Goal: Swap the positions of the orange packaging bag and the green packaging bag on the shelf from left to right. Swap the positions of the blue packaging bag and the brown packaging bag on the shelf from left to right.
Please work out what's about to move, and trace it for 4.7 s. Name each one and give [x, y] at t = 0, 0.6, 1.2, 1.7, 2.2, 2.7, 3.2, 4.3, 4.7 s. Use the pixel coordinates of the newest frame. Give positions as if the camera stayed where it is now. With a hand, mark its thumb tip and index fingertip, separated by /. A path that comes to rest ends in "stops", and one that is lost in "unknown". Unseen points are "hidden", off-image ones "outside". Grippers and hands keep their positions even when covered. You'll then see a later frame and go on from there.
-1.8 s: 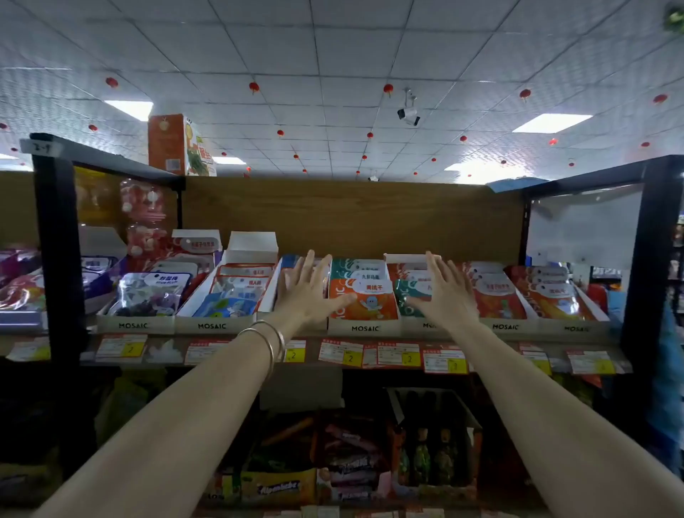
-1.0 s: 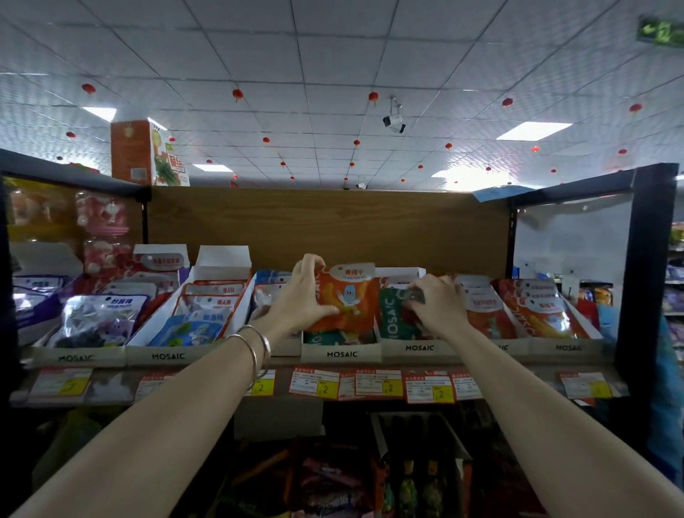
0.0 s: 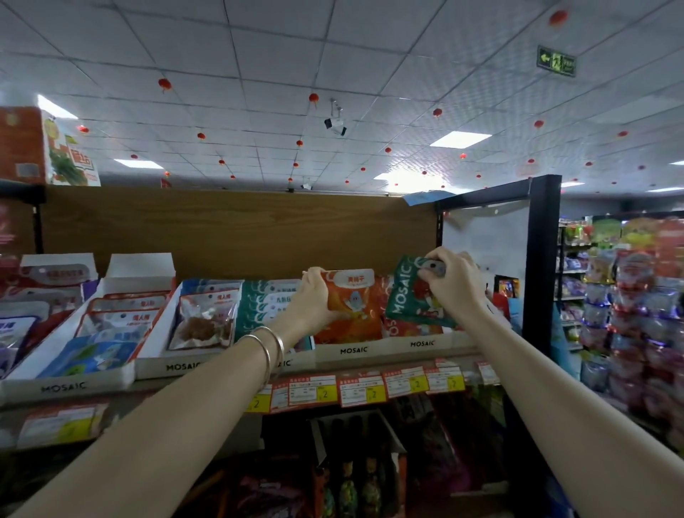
green MOSAIC snack bag: [419, 292] [340, 289] [256, 304] [270, 319] [265, 330] stops
blue snack bag: [94, 356] [94, 356] [94, 356] [94, 356] [94, 356] [94, 356] [90, 322] [199, 324] [193, 329]
clear bag of brown dried plums: [205, 319] [205, 319] [205, 319] [205, 319] [205, 319] [205, 319] [193, 298] [259, 276] [159, 281]
left hand: [358, 313]/[328, 274] [271, 285]/[264, 269] [178, 290]/[177, 279] [177, 304]/[176, 296] [123, 311]/[120, 277] [108, 364]/[133, 315] [124, 319]/[114, 288] [211, 324]/[217, 295] [110, 288]/[124, 283]
right hand: [420, 269]/[423, 265] [338, 267]/[341, 264] [250, 280]/[253, 275] [256, 312]/[263, 297] [180, 320]/[213, 274] [191, 333]/[205, 286] [186, 296]/[207, 272] [255, 287]/[277, 247] [158, 293]/[184, 250]

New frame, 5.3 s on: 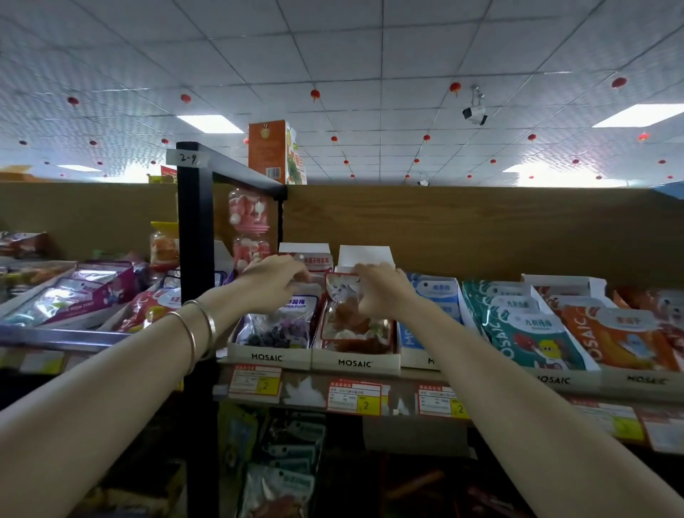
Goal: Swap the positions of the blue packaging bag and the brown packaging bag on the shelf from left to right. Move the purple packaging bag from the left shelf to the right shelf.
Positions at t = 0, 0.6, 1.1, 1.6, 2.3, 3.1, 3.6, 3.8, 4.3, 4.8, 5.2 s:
purple sour plum bag: [280, 321] [280, 321] [280, 321] [270, 317] [266, 284] [264, 309] [335, 319] [364, 318] [341, 313] [223, 308] [76, 268]
red MOSAIC mixed fruit bag: [152, 310] [152, 310] [152, 310] [162, 309] [174, 308] [149, 287] [261, 304] [289, 311] stops
left hand: [300, 283]/[311, 279] [280, 302]/[290, 284] [227, 340]/[233, 316] [157, 330]/[165, 308] [168, 326]/[171, 287] [135, 285]/[113, 262] [246, 306]/[230, 270] [282, 303]/[272, 269] [298, 308]/[293, 267] [215, 314]/[205, 284] [76, 276]/[52, 268]
right hand: [360, 297]/[357, 284] [296, 314]/[306, 285] [273, 338]/[300, 285] [278, 336]/[297, 279] [273, 298]/[292, 248] [273, 321]/[290, 271] [337, 329]/[361, 278] [368, 331]/[389, 277] [349, 336]/[381, 268] [236, 339]/[269, 265] [243, 330]/[237, 326]

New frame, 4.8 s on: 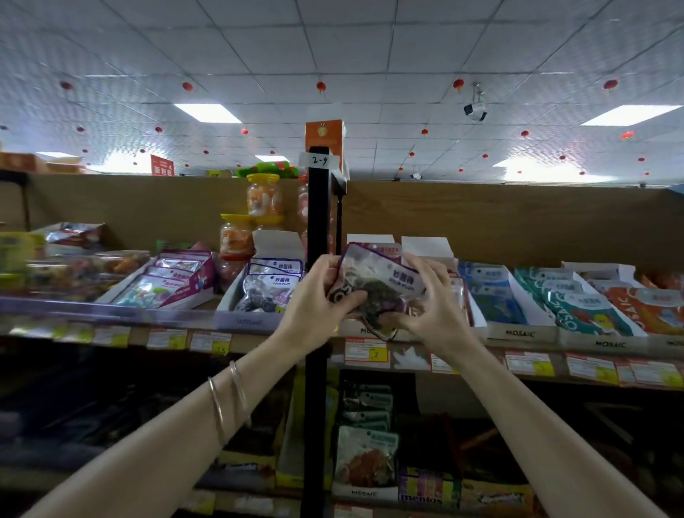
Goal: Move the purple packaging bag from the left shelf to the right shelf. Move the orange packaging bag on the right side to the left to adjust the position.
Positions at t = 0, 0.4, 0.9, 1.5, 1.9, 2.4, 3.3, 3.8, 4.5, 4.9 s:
purple sour plum bag: [376, 286] [237, 254] [266, 287] [248, 294] [248, 294] [248, 294] hidden hidden hidden hidden
left hand: [364, 292]/[350, 267] [228, 262]/[211, 255] [257, 289]/[238, 287] [324, 294]/[312, 253] [430, 326]/[430, 278] [554, 320]/[537, 270] [676, 300]/[638, 253] outside/[679, 260] outside outside
right hand: [379, 312]/[400, 252] [368, 306]/[362, 303] [369, 330]/[366, 320] [397, 317]/[407, 309] [479, 322]/[487, 291] [599, 329]/[611, 285] outside outside outside outside

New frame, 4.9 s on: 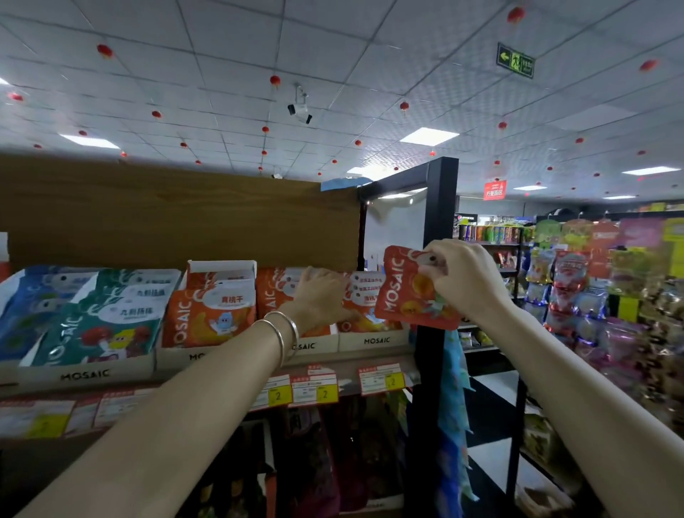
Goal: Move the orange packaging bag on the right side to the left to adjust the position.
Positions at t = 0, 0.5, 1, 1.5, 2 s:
red-orange MOSAIC snack bag: [418, 288] [430, 297] [397, 294] [372, 292] [364, 302]
orange MOSAIC dried peach bag: [366, 307] [367, 303] [319, 260] [299, 296] [296, 306]
left hand: [364, 316]/[348, 282] [367, 313]/[357, 284] [314, 244]/[312, 241] [292, 271]/[294, 269] [289, 292]/[285, 277]
right hand: [422, 265]/[425, 262] [431, 274]/[432, 269] [396, 270]/[400, 266] [370, 262]/[368, 265] [359, 282]/[353, 280]

